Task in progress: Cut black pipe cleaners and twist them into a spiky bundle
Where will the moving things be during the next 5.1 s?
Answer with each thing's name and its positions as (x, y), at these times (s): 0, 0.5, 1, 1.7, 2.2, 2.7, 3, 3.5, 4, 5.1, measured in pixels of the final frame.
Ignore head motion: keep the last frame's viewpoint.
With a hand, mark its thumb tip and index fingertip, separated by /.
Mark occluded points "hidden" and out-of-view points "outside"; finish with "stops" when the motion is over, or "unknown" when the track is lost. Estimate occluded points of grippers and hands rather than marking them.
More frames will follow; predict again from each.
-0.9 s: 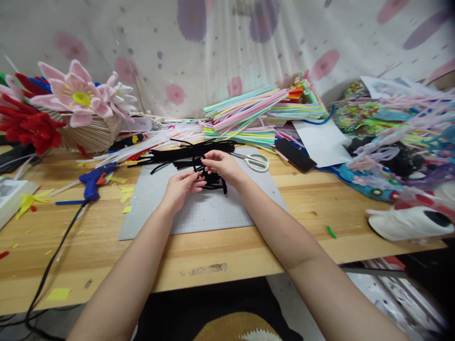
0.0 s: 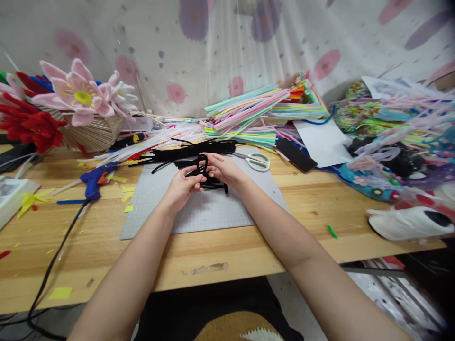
black pipe cleaner: hidden hidden hidden hidden hidden (198, 158) (196, 158) (199, 163) (199, 168) (191, 167)
left hand: (204, 176)/(200, 166) (204, 179)/(202, 172) (205, 179)/(200, 174) (192, 171)/(185, 167) (185, 168)/(185, 169) (185, 163)/(186, 165) (186, 162)/(187, 163) (202, 172)/(200, 169) (208, 176)/(205, 173) (195, 181)/(194, 173)
right hand: (205, 156)/(202, 156) (208, 155)/(203, 160) (207, 157)/(205, 159) (210, 167)/(212, 167) (222, 157)/(220, 152) (213, 160)/(214, 160) (208, 156)/(210, 159) (201, 167)/(205, 166) (199, 169)/(208, 167) (187, 156)/(186, 164)

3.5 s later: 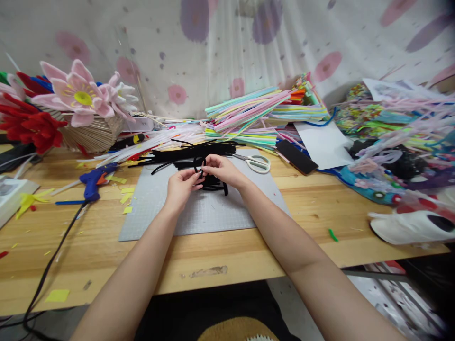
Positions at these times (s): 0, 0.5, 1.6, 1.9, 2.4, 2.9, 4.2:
left hand: (202, 173)/(200, 171) (208, 177)/(205, 174) (195, 183)/(194, 174) (196, 178)/(193, 169) (195, 176)/(188, 169) (194, 172)/(191, 168) (189, 157)/(189, 157)
right hand: (201, 169)/(205, 168) (199, 170)/(208, 169) (187, 157)/(186, 165) (189, 154)/(191, 159) (195, 153)/(197, 157) (214, 166)/(215, 169) (213, 144)/(212, 146)

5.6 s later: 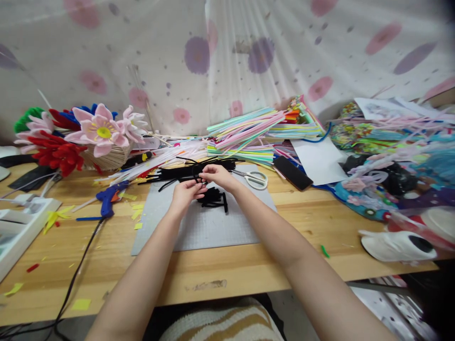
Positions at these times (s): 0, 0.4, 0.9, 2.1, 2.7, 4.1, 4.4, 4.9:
black pipe cleaner: (198, 176) (201, 176) (203, 177) (201, 187) hidden hidden hidden hidden
pile of short black pipe cleaner pieces: (212, 198) (212, 198) (212, 198) (212, 198) (205, 184) (197, 184) stops
small bundle of black pipe cleaners: hidden hidden hidden hidden hidden (227, 190) (215, 192) (213, 195)
left hand: (203, 184)/(204, 181) (205, 187)/(203, 180) (205, 186)/(200, 181) (201, 192)/(200, 183) (203, 188)/(205, 179) (203, 199)/(205, 199) stops
right hand: (198, 176)/(203, 175) (205, 171)/(201, 171) (203, 168)/(202, 170) (220, 179)/(220, 179) (232, 195)/(225, 189) (230, 184)/(232, 179) (223, 181)/(225, 176) (218, 186)/(220, 181)

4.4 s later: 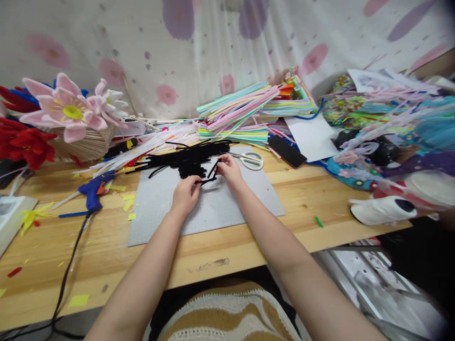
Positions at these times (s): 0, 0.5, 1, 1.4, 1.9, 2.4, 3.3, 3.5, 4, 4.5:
small bundle of black pipe cleaners: (210, 175) (208, 179) (206, 185) (202, 187) (201, 182) (191, 183) (187, 179) (185, 178) (180, 178) (183, 178)
left hand: (199, 185)/(202, 182) (198, 185)/(202, 180) (197, 186)/(199, 181) (189, 177)/(191, 176) (200, 177)/(200, 176) (182, 170)/(180, 171) (173, 168)/(173, 169) (168, 166)/(174, 168) (154, 167)/(160, 168) (168, 168)/(175, 169)
right hand: (218, 164)/(220, 158) (213, 169)/(214, 164) (208, 179)/(206, 174) (203, 182)/(199, 178) (201, 177)/(201, 173) (193, 182)/(197, 180) (192, 176)/(190, 179) (195, 174)/(198, 184) (196, 179)/(204, 187) (193, 183)/(195, 185)

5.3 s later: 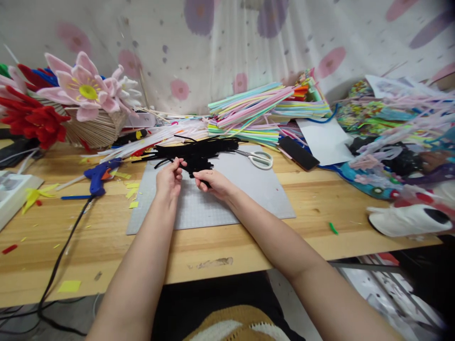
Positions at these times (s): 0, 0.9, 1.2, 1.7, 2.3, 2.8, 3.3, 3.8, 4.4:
small bundle of black pipe cleaners: (192, 174) (195, 180) (193, 174) (175, 162) (205, 179) (198, 175) (173, 160) (168, 161) (169, 161)
left hand: (178, 157)/(182, 160) (190, 160)/(192, 162) (195, 163)/(194, 166) (178, 159)/(179, 159) (209, 181)/(209, 181) (197, 170)/(196, 171) (177, 161)/(174, 162) stops
right hand: (193, 173)/(197, 184) (192, 176)/(192, 184) (191, 176)/(190, 183) (214, 170)/(211, 171) (209, 169)/(212, 168) (213, 168)/(215, 162) (215, 151)/(212, 151) (211, 147)/(208, 147) (202, 156)/(199, 154)

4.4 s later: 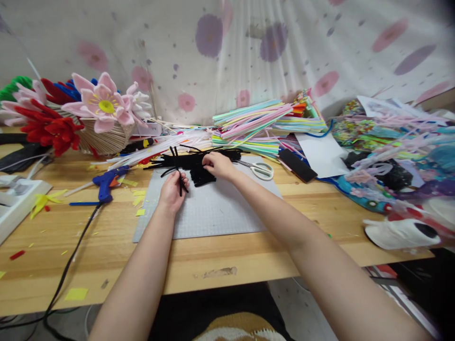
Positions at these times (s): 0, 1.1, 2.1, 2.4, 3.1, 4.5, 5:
small bundle of black pipe cleaners: (178, 171) (185, 175) (213, 201) stops
long black pipe cleaner: hidden hidden (200, 135) (205, 150) hidden hidden hidden
short black pipe cleaner piece: hidden hidden hidden hidden hidden (207, 185) (194, 182)
left hand: (181, 170)/(179, 173) (198, 176)/(194, 179) (205, 185)/(203, 177) (191, 170)/(185, 156) (209, 179)/(209, 169) (211, 184)/(211, 186) (188, 169)/(189, 173)
right hand: (206, 166)/(204, 164) (208, 184)/(206, 181) (229, 140)/(223, 138) (229, 149)/(226, 147) (219, 164)/(215, 164) (219, 169)/(216, 169) (200, 188)/(206, 189)

